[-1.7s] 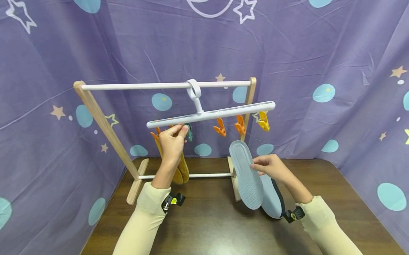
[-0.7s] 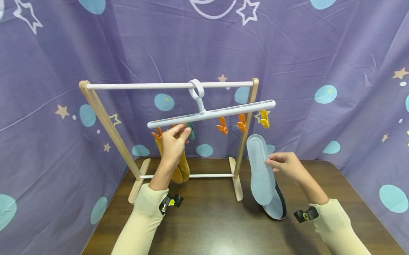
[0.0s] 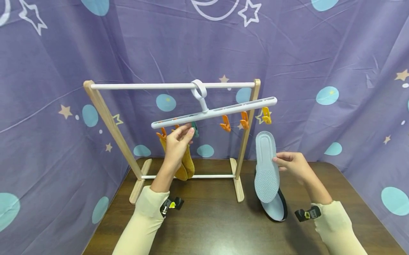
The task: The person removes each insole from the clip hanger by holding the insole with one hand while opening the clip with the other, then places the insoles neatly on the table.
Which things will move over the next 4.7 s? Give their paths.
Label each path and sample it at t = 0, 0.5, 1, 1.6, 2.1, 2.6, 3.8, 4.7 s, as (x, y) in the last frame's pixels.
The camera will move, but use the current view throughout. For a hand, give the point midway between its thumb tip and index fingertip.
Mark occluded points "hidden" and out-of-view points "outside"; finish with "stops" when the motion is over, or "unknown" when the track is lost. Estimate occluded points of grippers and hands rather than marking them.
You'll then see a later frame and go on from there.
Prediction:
light blue-gray insole: (267, 167) (269, 169) (270, 172) (272, 179) (271, 183) (271, 186) (270, 190) (269, 191)
left hand: (188, 127) (174, 130) (169, 127) (171, 127) (173, 126) (173, 127) (170, 128) (167, 129)
right hand: (268, 158) (270, 159) (270, 162) (271, 167) (271, 172) (271, 175) (269, 180) (270, 184)

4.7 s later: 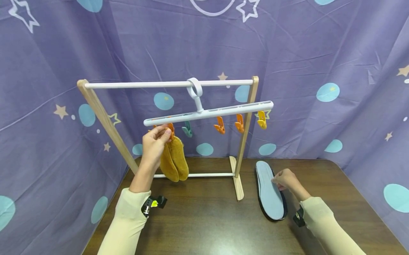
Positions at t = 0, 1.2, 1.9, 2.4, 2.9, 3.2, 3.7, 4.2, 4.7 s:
fuzzy yellow insole: (179, 157) (183, 161) (183, 161) (186, 161) (190, 163) stops
right hand: (270, 183) (270, 182) (269, 181) (259, 169) (222, 172) (205, 166) (196, 164) (193, 167) (193, 163)

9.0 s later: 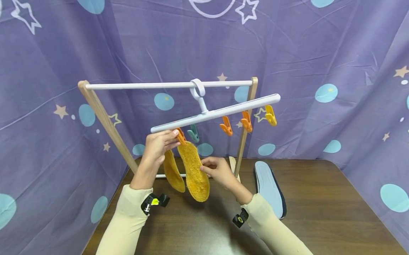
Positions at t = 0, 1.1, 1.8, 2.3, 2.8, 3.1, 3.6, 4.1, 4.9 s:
fuzzy yellow insole: (194, 171) (194, 172) (195, 173) (198, 175) (202, 177) (205, 178) (212, 179) (217, 179) (238, 176)
right hand: (195, 167) (195, 168) (196, 168) (199, 170) (203, 171) (205, 172) (212, 173) (218, 173) (239, 172)

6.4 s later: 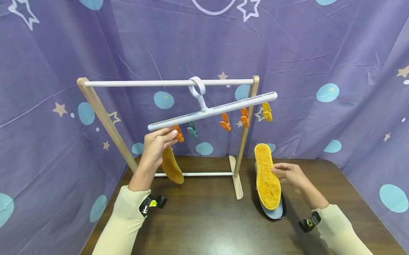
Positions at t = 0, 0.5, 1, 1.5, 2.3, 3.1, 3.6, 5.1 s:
fuzzy yellow insole: (267, 177) (269, 182) (268, 187) stops
left hand: (171, 130) (172, 131) (172, 131) (173, 131) (172, 131) (172, 132) (169, 131) (152, 119)
right hand: (266, 169) (266, 173) (266, 178) (267, 180) (269, 182) (269, 184) (270, 184) (233, 169)

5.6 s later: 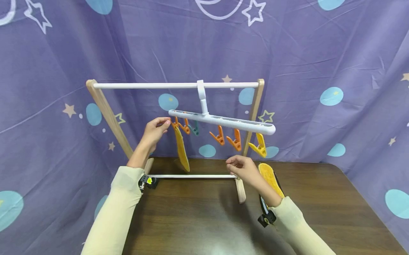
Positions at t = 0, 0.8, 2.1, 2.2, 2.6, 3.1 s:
fuzzy yellow insole: (181, 149) (178, 166) (184, 170) stops
white hanger with colored clips: (206, 118) (218, 115) (227, 117) stops
left hand: (165, 120) (162, 134) (171, 135) stops
right hand: (222, 166) (201, 161) (185, 169) stops

